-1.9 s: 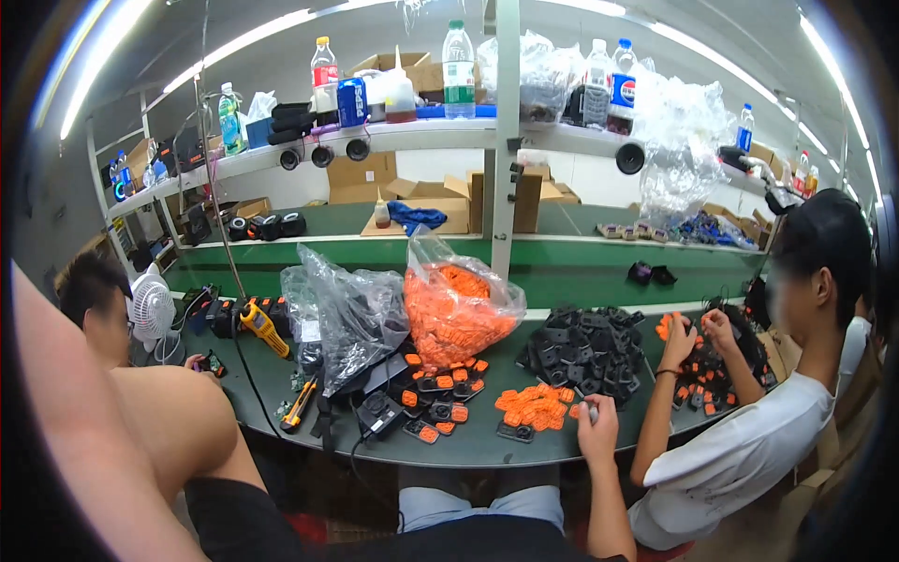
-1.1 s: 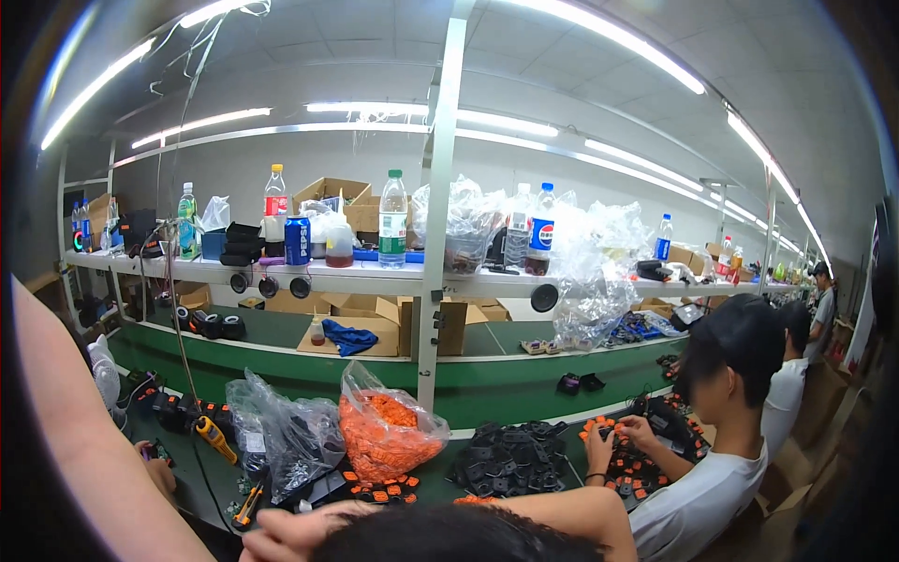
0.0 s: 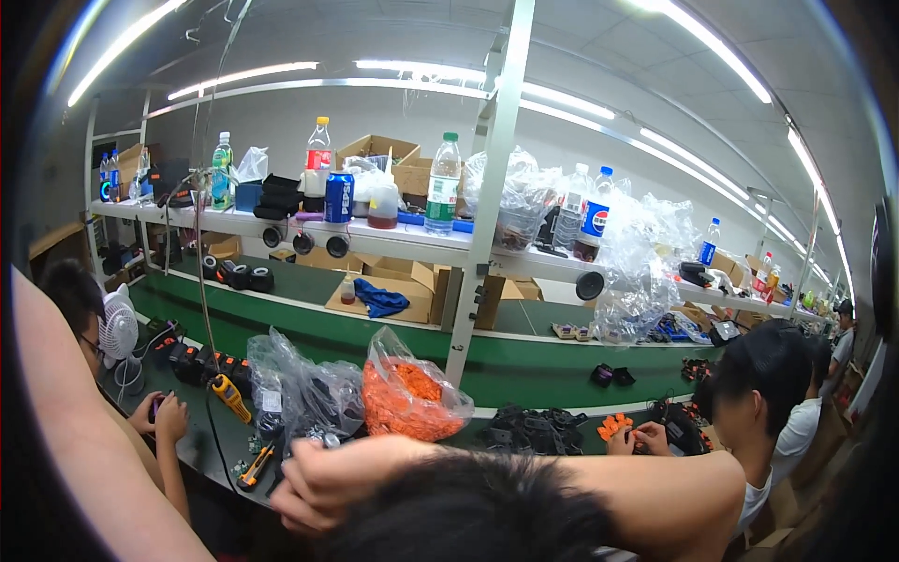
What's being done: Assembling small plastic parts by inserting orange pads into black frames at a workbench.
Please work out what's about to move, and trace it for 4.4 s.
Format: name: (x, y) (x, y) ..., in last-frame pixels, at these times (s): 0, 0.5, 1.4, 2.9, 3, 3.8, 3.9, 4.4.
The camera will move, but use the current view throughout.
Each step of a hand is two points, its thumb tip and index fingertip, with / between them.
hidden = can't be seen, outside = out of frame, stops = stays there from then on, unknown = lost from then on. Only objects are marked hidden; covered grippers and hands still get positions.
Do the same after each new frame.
white marker pen with black cap: hidden hidden hidden (542, 491) (536, 496) (543, 496) (544, 496) (505, 502)
left hand: (319, 379)/(231, 126) (326, 366)/(247, 156) (327, 411)/(280, 303) (385, 508)/(372, 456) (385, 513)/(371, 461) outside outside (471, 515)/(474, 490)
right hand: (302, 489)/(300, 469) (328, 482)/(337, 478) (421, 435)/(427, 427) (529, 485)/(526, 492) (522, 489)/(523, 493) (528, 488)/(525, 493) (529, 489)/(526, 494) (499, 497)/(502, 489)

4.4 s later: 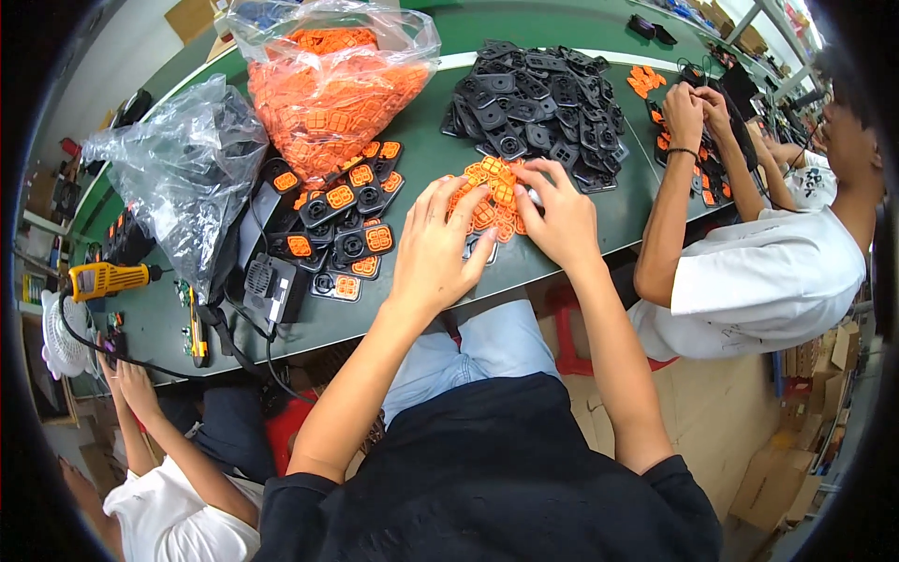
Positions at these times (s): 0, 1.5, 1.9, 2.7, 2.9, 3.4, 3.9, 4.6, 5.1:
white marker pen with black cap: (534, 198) (556, 272) (551, 278) (557, 289) (536, 294) (523, 299) (513, 278) (551, 228) (548, 213)
black plastic frame: (482, 249) (454, 257) (455, 268) (457, 277) (456, 276) (454, 279) (455, 279) (461, 277) (469, 276)
orange grid pad: hidden (507, 255) (506, 254) (509, 267) (485, 270) (476, 274) (475, 273) (477, 270) (486, 270)
pile of loose orange pads: (492, 194) (471, 209) stops
left hand: (490, 234)/(482, 188) (453, 286)/(455, 260) (470, 306)/(469, 277) (458, 299)/(455, 257) (461, 300)/(450, 241) (464, 299)/(457, 251) (462, 300)/(459, 251) (470, 307)/(481, 280) (469, 310)/(489, 286)
right hand: (522, 190)/(522, 176) (525, 257)/(528, 245) (517, 266)/(520, 250) (519, 280)/(518, 267) (496, 283)/(490, 268) (491, 290)/(477, 276) (493, 283)/(476, 254) (577, 181)/(570, 225) (548, 163)/(555, 228)

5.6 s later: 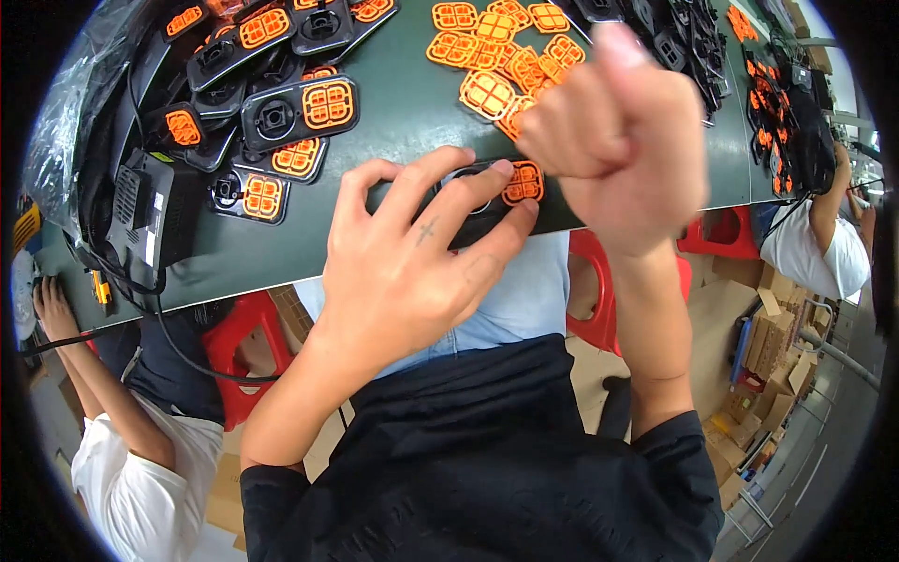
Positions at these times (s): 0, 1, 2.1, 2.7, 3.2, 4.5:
white marker pen with black cap: (665, 129) (627, 141) hidden (684, 167) (676, 160) (586, 233)
black plastic frame: (492, 190) (499, 188) (501, 194) hidden hidden (513, 181)
orange grid pad: (521, 181) (526, 180) (530, 177) (536, 166) (521, 188) (523, 168)
left hand: (480, 232)/(515, 216) (484, 236)/(522, 211) (498, 234)/(544, 203) (521, 233)/(545, 182) (465, 235)/(511, 177) (524, 281)/(526, 227)
right hand: (609, 31)/(624, 158) (744, 17)/(722, 114) outside/(646, 140) (713, 116)/(695, 109) (731, 119)/(696, 84) (746, 126)/(706, 198)

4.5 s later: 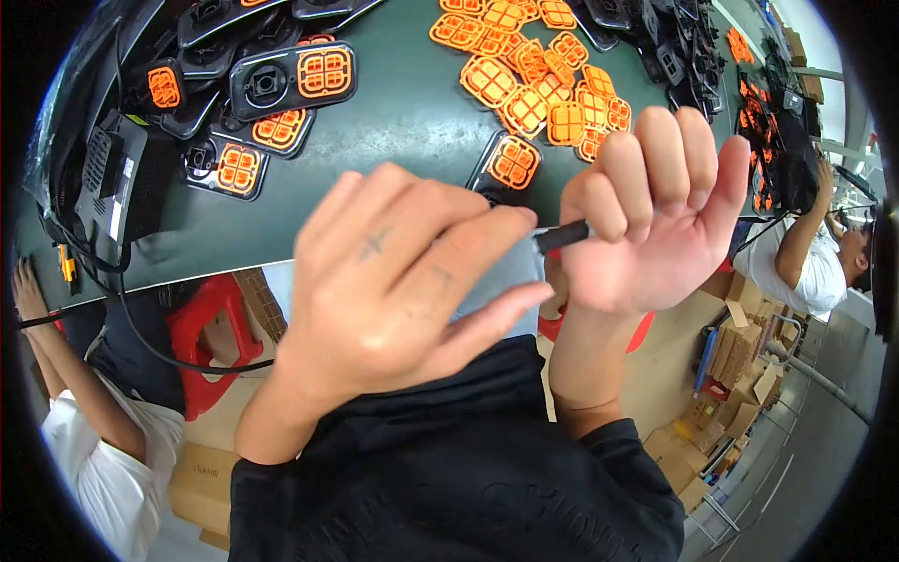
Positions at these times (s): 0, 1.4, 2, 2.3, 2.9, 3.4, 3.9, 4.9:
white marker pen with black cap: (573, 233) (555, 168) (585, 168) (611, 170) (591, 155) hidden hidden (667, 152)
black plastic frame: (503, 174) (510, 195) (510, 193) (509, 193) (511, 191) (518, 195) (520, 192) (505, 192)
orange grid pad: (514, 162) (515, 166) (514, 166) (528, 173) (537, 182) (547, 189) (548, 188) (534, 182)
left hand: (505, 278)/(514, 221) (496, 258)/(512, 198) (495, 258)/(517, 197) (488, 258)/(521, 201) (463, 237)/(493, 208) (473, 239)/(503, 210) (475, 235)/(508, 207) (464, 229)/(490, 197)
right hand: (743, 143)/(697, 208) (714, 83)/(670, 184) (736, 110)/(691, 201) (790, 122)/(737, 204) (768, 81)/(721, 199) (677, 66)/(661, 185) (621, 60)/(615, 176) (767, 125)/(735, 180)

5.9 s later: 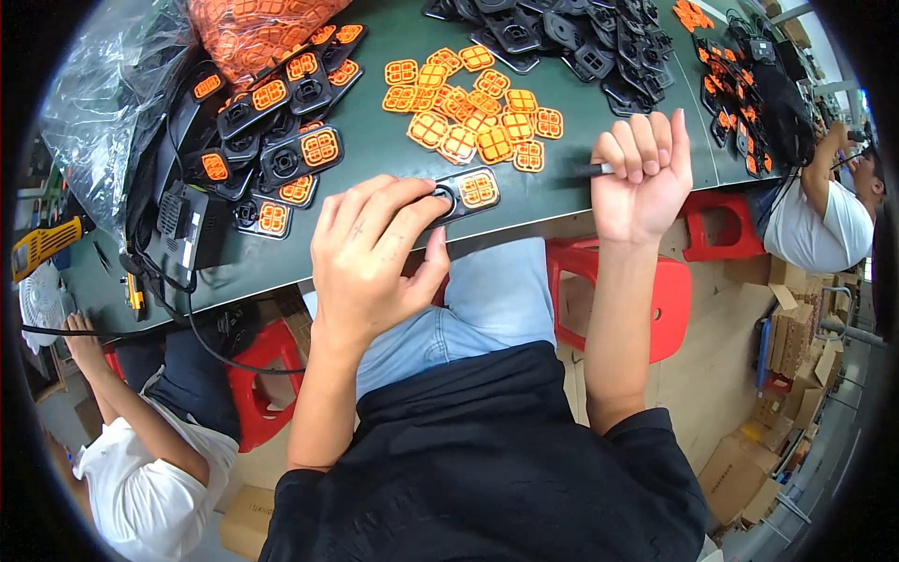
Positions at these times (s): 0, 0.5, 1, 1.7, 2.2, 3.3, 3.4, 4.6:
white marker pen with black cap: (598, 170) (512, 224) (506, 253) (500, 201) (503, 159) hidden hidden hidden
black plastic frame: (461, 195) (459, 195) (459, 195) (466, 200) (464, 199) (419, 195) (420, 193) (233, 92)
orange grid pad: (478, 190) (480, 189) (480, 189) (484, 190) (483, 188) (441, 183) (442, 182) (246, 72)
left hand: (431, 233)/(438, 205) (485, 256)/(473, 235) (487, 271)/(478, 254) (445, 232)/(445, 200) (449, 232)/(444, 201) (421, 221)/(416, 174) (418, 219)/(413, 174) (228, 119)/(207, 79)
right hand: (682, 113)/(668, 168) (658, 117)/(624, 177) (625, 141)/(609, 222) (618, 103)/(601, 206) (581, 55)/(585, 156) (671, 132)/(639, 201) (717, 199)/(652, 244) (731, 220)/(666, 255)

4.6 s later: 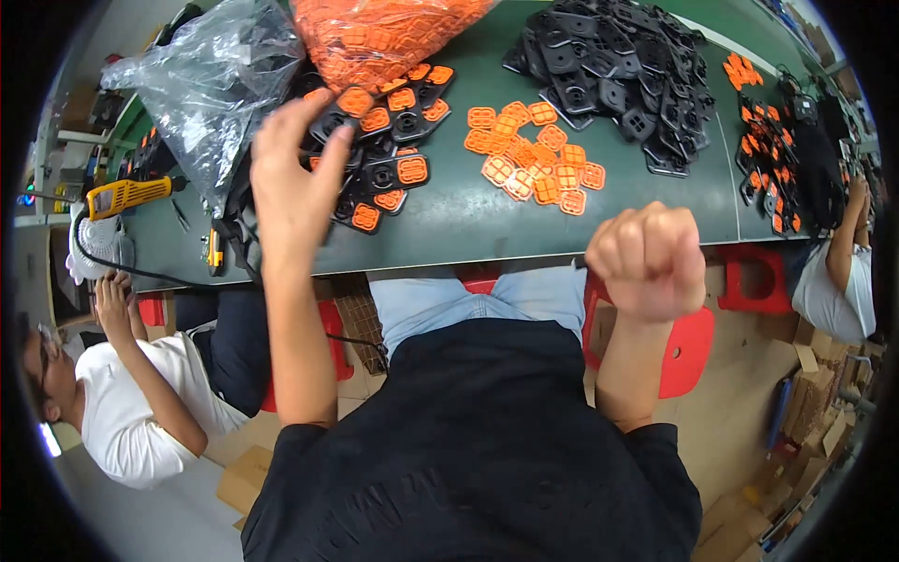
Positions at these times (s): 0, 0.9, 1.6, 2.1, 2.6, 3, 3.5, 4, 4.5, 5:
white marker pen with black cap: hidden (631, 191) (682, 208) (603, 242) (620, 230) (618, 234) (596, 228) (574, 223) (612, 207) (551, 194)
black plastic frame: hidden hidden (651, 122) (536, 216) (515, 217) stops
orange grid pad: (573, 202) (573, 202) (573, 202) (573, 202) (580, 195) (573, 205) (528, 213) stops
left hand: (335, 133)/(317, 97) (511, 228)/(522, 202) (544, 261)/(562, 218) (524, 245)/(534, 198) (497, 247)/(509, 204) (497, 243)/(509, 195) (498, 240)/(511, 190) (501, 244)/(520, 213) (499, 248)/(528, 225) (498, 255)/(531, 233)
right hand: (692, 266)/(656, 290) (601, 179)/(610, 154) (662, 142)/(661, 135) (559, 229)/(556, 211) (587, 213)/(590, 188) (578, 221)/(574, 186) (538, 225)/(536, 211) (537, 221)/(540, 203) (685, 136)/(670, 199) (618, 110)/(614, 175)

